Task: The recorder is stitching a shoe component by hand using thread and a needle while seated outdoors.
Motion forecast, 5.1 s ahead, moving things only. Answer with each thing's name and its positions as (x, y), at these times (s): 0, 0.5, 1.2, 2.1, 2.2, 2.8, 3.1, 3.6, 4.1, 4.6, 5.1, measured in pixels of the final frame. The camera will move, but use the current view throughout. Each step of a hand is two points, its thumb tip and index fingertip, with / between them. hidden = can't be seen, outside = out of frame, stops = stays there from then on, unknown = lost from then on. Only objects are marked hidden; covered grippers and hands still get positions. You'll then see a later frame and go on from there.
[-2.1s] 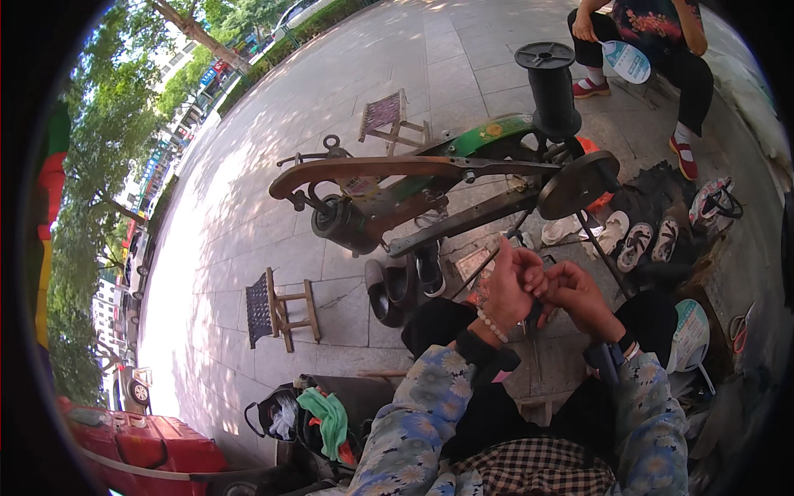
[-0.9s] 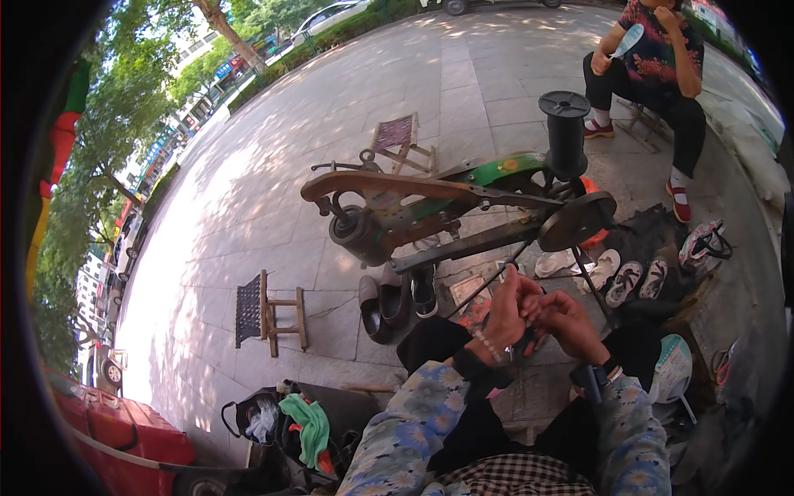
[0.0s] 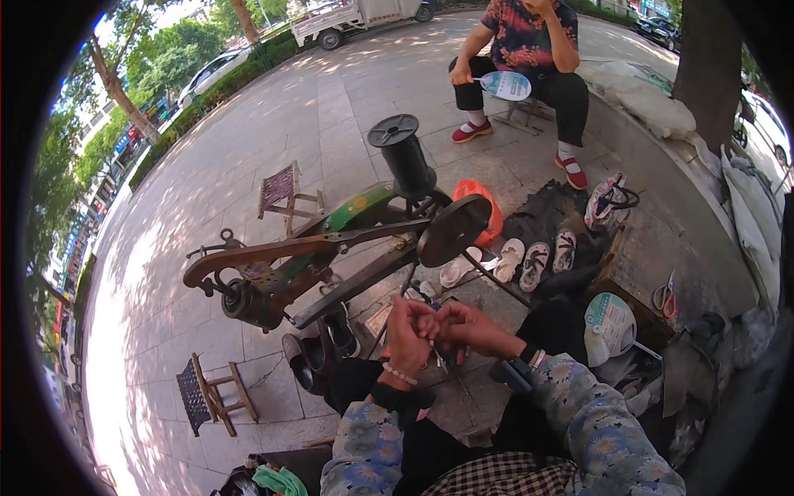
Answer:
left hand: (390, 297)/(425, 313) (378, 295)/(412, 314) (379, 290)/(412, 312) (377, 292)/(411, 313) (377, 292)/(411, 313) (376, 292)/(409, 314) (376, 292)/(411, 314) (372, 291)/(406, 311) (375, 294)/(408, 313) (379, 290)/(416, 308) (383, 291)/(419, 310)
right hand: (442, 334)/(438, 322) (439, 334)/(429, 324) (430, 329)/(429, 322) (430, 329)/(428, 322) (430, 330)/(428, 323) (428, 332)/(428, 325) (427, 329)/(425, 323) (425, 331)/(422, 321) (424, 330)/(424, 324) (441, 329)/(438, 321) (443, 330)/(440, 321)

